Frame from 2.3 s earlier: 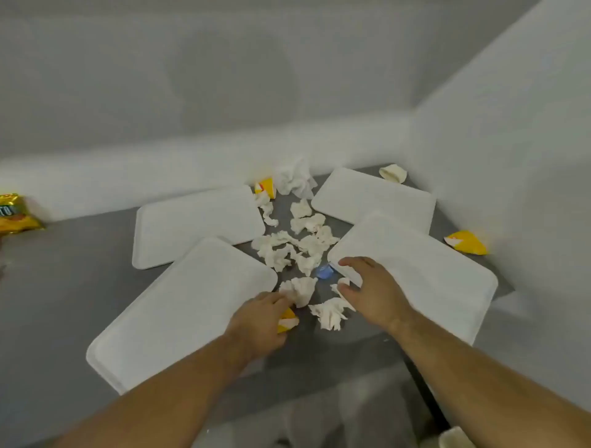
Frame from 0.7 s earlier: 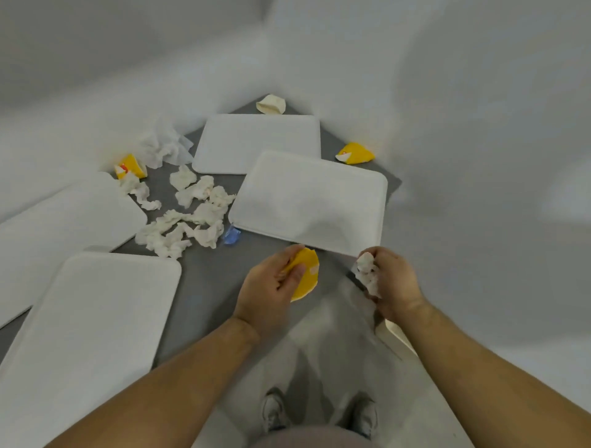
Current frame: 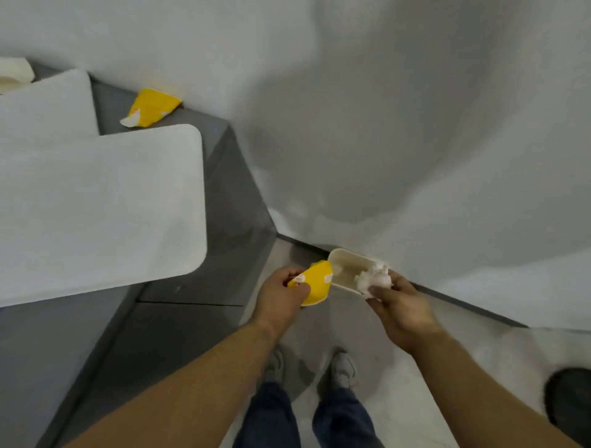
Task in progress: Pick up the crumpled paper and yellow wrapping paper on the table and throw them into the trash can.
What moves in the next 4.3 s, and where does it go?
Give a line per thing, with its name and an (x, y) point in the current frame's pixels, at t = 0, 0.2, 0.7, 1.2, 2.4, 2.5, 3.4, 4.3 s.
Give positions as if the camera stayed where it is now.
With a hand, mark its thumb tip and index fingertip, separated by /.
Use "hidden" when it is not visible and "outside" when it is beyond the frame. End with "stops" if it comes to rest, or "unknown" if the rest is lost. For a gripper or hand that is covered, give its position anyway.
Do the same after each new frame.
crushed yellow paper cup: (314, 282) (329, 277) (346, 276) (340, 279) stops
wad of crumpled white tissues: (373, 279) (374, 282) (368, 276) (362, 283) stops
left hand: (308, 289)/(309, 276) (322, 282)/(321, 276) (341, 271)/(342, 275) (327, 275)/(330, 274) outside outside outside outside
right hand: (371, 290)/(373, 272) (373, 285)/(373, 282) (372, 279)/(373, 283) (370, 281)/(369, 280) outside outside outside outside

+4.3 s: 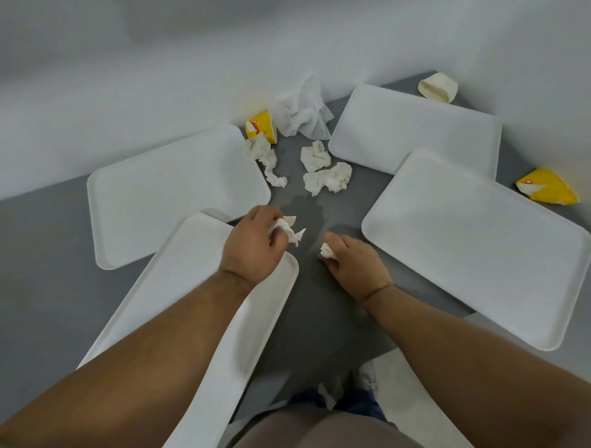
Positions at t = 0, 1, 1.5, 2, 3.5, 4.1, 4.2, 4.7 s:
wad of crumpled white tissues: (284, 231) (546, 388) outside (546, 416) hidden hidden hidden hidden
crumpled white tissues with blue scrap: (329, 250) outside outside outside hidden hidden hidden hidden
left hand: (280, 228)/(279, 221) (553, 314)/(548, 334) outside (547, 422)/(542, 409) outside (510, 303)/(503, 291) (440, 279)/(433, 266) (296, 200)/(268, 162)
right hand: (323, 255)/(327, 243) outside outside outside outside outside outside (408, 185)/(407, 181)

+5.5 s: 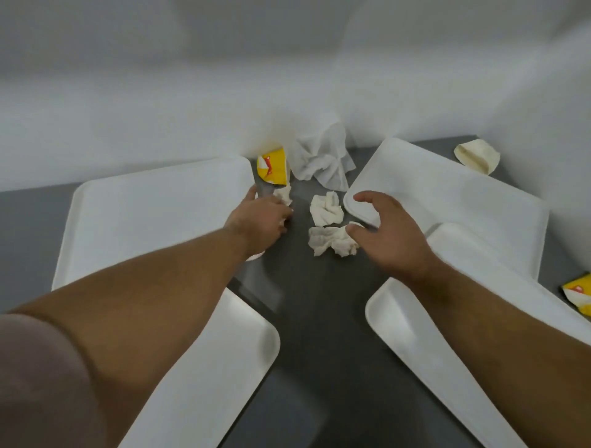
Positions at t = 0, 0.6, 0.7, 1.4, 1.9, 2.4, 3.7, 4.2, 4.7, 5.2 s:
twisted white tissue: (282, 197) (269, 230) (268, 231) (263, 233) (265, 248) (316, 255) outside outside outside hidden
large bunch of crumpled white tissues: (321, 160) (321, 170) (318, 178) (327, 221) (313, 271) (457, 298) outside outside outside outside
left hand: (285, 223)/(292, 212) (276, 224)/(275, 226) (280, 220)/(271, 231) (278, 220)/(272, 221) (290, 229)/(266, 255) (350, 241)/(327, 261) outside outside outside outside
right hand: (347, 221)/(355, 194) (297, 225)/(315, 186) (295, 234)/(308, 196) (328, 214)/(328, 208) (309, 272)/(318, 269) (465, 259)/(448, 284) outside outside outside outside

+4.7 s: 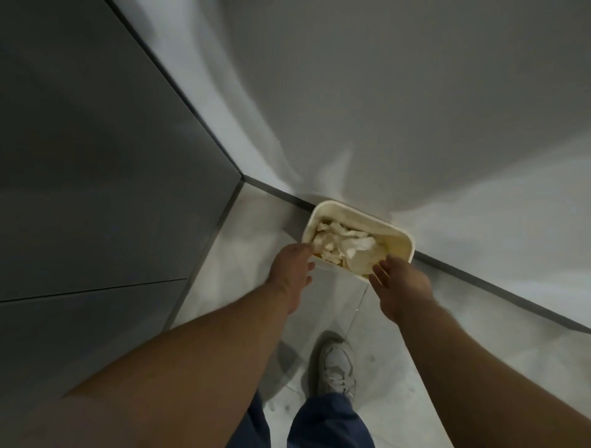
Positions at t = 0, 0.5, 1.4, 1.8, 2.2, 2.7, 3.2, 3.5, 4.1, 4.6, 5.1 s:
left hand: (311, 246)/(314, 245) (222, 188)/(236, 180) unknown
right hand: (386, 259)/(383, 257) (366, 170)/(352, 162) unknown

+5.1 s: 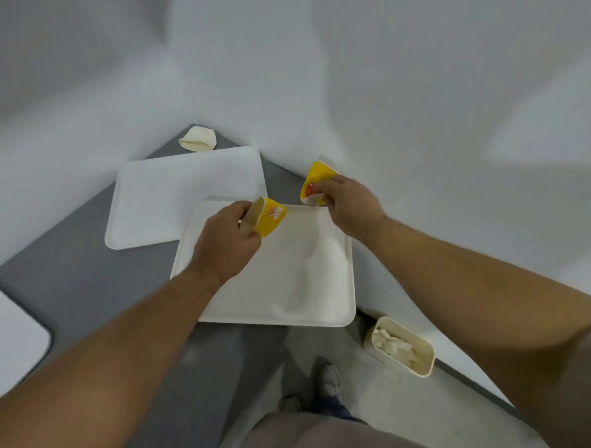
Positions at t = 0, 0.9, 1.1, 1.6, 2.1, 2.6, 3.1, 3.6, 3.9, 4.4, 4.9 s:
crushed yellow paper cup: (265, 217) (429, 307) (413, 329) (391, 337) (385, 343) stops
crushed yellow paper cup: (318, 183) (475, 343) (460, 356) (425, 353) (417, 360) stops
crushed white paper cup: (198, 139) (198, 139) (198, 139) (198, 139) (198, 139) (198, 139) (198, 139) (198, 139) (198, 139) (202, 138) (222, 145)
left hand: (256, 232)/(259, 213) (444, 324)/(439, 306) (431, 342)/(422, 329) (407, 337)/(397, 338) (402, 336)/(402, 342) (426, 272)/(429, 274) (257, 223)/(259, 218) (186, 153)/(177, 152) (188, 138)/(180, 139) (207, 141)/(181, 137) (215, 143)/(211, 141)
right hand: (330, 198)/(311, 192) (478, 359)/(474, 352) (464, 368)/(458, 360) (433, 361)/(428, 351) (441, 353)/(436, 351) (486, 265)/(484, 266) (377, 200)/(375, 202) (280, 168)/(276, 169) (256, 170)/(254, 170) (268, 186)/(263, 182) (288, 171)/(286, 156)

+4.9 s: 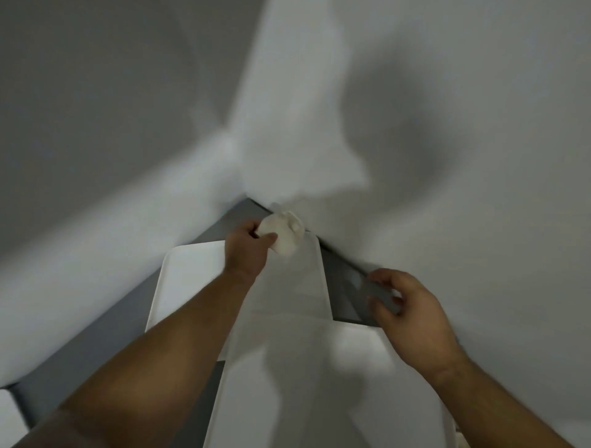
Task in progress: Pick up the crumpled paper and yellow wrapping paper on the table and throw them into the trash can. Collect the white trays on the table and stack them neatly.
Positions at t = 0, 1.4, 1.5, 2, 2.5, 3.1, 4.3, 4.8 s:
crushed white paper cup: (280, 233) outside outside outside outside outside hidden hidden
left hand: (274, 238)/(269, 234) outside outside outside outside outside outside outside
right hand: (373, 300)/(370, 278) outside outside outside outside outside outside outside

